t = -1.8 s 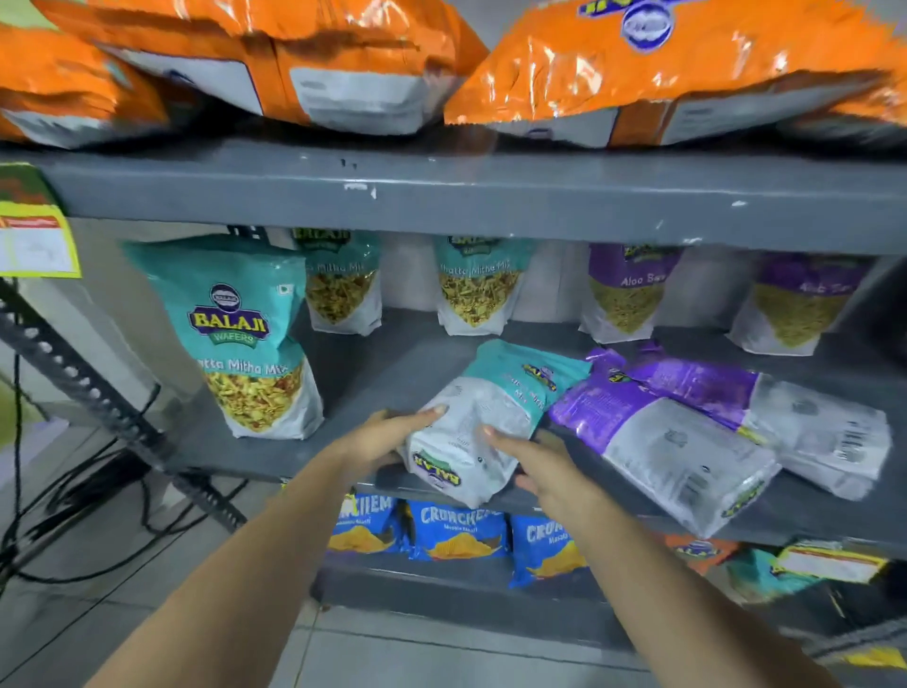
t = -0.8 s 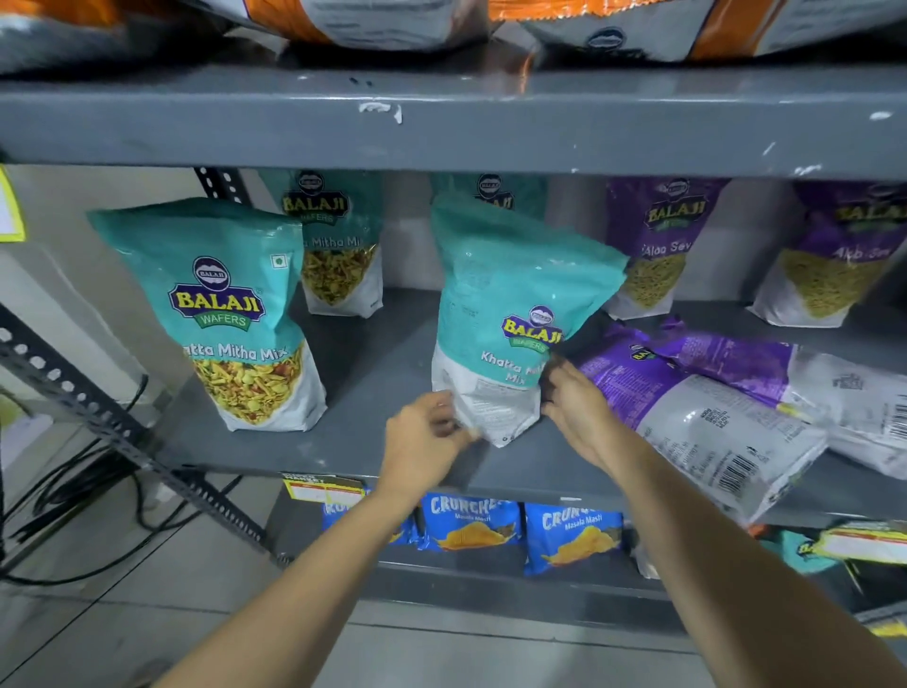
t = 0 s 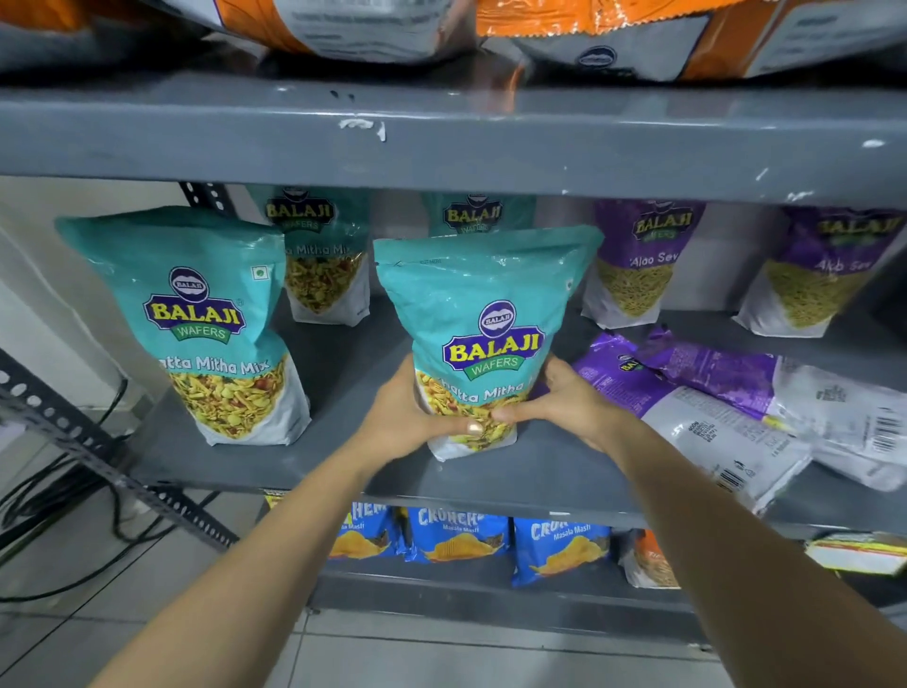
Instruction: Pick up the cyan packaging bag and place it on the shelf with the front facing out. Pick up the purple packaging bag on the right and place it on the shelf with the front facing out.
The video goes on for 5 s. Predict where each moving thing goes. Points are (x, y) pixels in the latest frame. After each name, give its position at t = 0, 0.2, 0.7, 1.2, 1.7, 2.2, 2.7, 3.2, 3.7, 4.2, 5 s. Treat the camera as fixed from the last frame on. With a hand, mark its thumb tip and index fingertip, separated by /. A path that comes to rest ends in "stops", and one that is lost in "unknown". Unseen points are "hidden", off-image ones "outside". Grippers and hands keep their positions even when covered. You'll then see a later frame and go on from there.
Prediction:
cyan Balaji Khatta Mitha Mix bag: (479, 340) (480, 345) (477, 341) (451, 347) stops
purple Balaji Aloo Sev bag: (782, 393) (782, 393) (782, 393) (782, 393) (771, 391) (897, 347) outside outside outside outside outside
left hand: (479, 429)/(451, 357) (475, 422)/(452, 367) (444, 320)/(430, 289) (602, 420)/(590, 438) (904, 418)/(886, 443) outside/(871, 405) (871, 444)/(838, 424) outside/(889, 416) outside outside (752, 412)/(719, 390)
right hand: (493, 418)/(498, 360) (499, 405)/(496, 362) (514, 319)/(512, 291) (775, 360)/(776, 352) (867, 404)/(848, 415) outside outside outside outside outside outside

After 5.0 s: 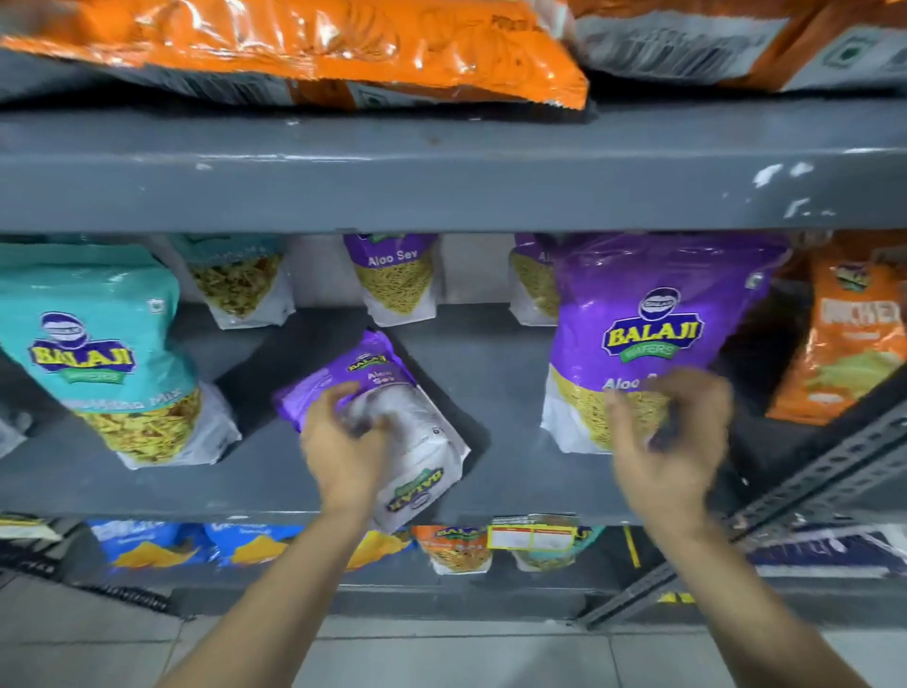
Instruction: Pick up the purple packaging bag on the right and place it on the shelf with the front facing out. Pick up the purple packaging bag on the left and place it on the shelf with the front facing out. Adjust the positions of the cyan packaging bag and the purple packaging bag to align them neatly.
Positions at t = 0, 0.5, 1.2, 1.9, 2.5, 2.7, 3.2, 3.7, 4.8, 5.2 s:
purple Balaji Aloo Sev bag: (380, 423) (371, 434) (395, 330) (387, 364) (402, 357) (403, 354) (399, 352) (416, 348) (416, 348) (404, 351)
left hand: (400, 409)/(367, 389) (364, 464)/(377, 456) (334, 425)/(326, 416) (379, 432)/(369, 389) (370, 433)/(353, 379) (374, 422)/(356, 363) (352, 357)/(336, 326) (109, 462)/(76, 460) (130, 502)/(112, 518) (353, 474)/(338, 417)
right hand: (615, 385)/(634, 392) (393, 450)/(394, 436) (441, 412)/(420, 388) (433, 412)/(425, 380) (406, 406)/(413, 370) (400, 403)/(411, 358) (419, 331)/(422, 305) (264, 451)/(278, 440) (259, 494)/(259, 498) (401, 470)/(429, 417)

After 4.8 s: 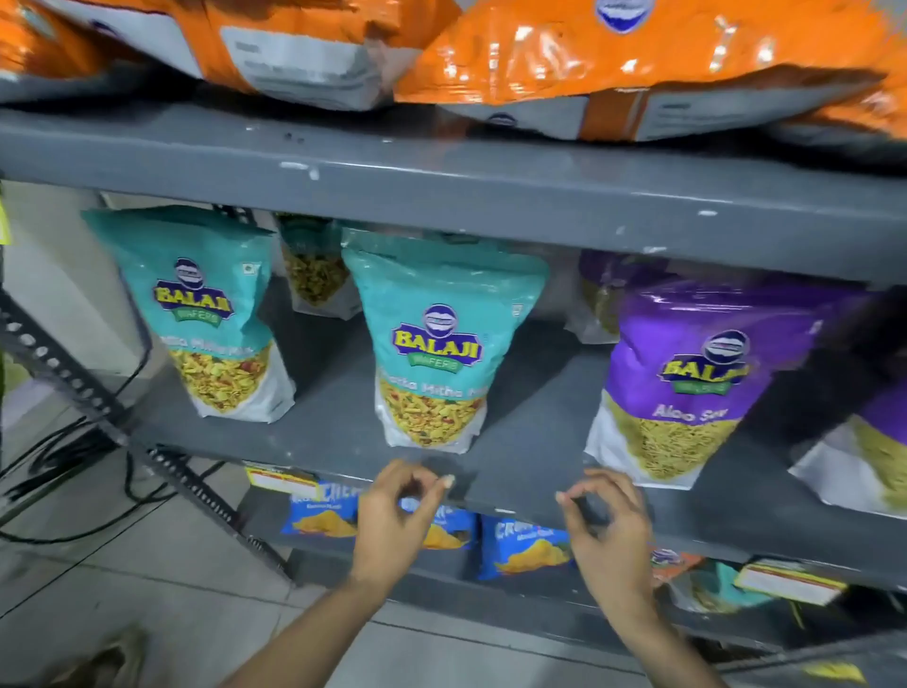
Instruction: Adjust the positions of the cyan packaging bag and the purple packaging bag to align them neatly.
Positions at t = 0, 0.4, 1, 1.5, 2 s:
purple Balaji Aloo Sev bag: (694, 380) (690, 379) (677, 382) stops
left hand: (445, 481)/(434, 493) (670, 495)/(600, 431) (654, 484)/(611, 435) (652, 481)/(608, 428) (802, 525)/(770, 536)
right hand: (566, 496)/(573, 501) (675, 496)/(701, 448) (669, 487)/(705, 453) (669, 486)/(703, 452) outside

